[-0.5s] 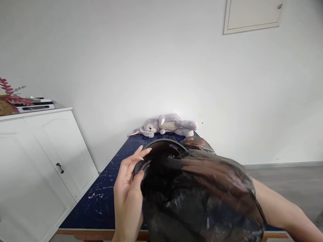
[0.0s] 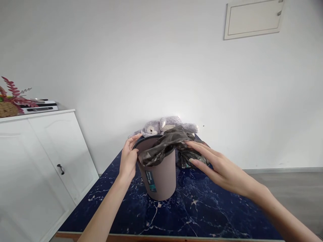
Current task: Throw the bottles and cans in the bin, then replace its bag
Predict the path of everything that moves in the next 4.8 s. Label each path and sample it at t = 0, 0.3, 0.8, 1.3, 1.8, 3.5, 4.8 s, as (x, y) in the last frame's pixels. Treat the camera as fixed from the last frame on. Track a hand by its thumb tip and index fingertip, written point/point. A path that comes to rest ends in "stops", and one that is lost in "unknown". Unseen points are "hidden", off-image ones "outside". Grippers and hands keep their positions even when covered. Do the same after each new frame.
empty black bin liner: (166, 145) (162, 140) (156, 138) (151, 136) (157, 147) (158, 148) (158, 162)
left hand: (140, 149)/(140, 139) (142, 134)/(142, 129) (141, 129)/(139, 122) (121, 127)/(118, 122) (139, 153)/(145, 147) (136, 150)/(139, 148) (135, 186)/(135, 188)
right hand: (194, 163)/(184, 142) (185, 154)/(176, 139) (170, 140)/(165, 130) (173, 144)/(173, 145) (175, 181)/(175, 186) (180, 147)/(177, 149) (159, 167)/(162, 160)

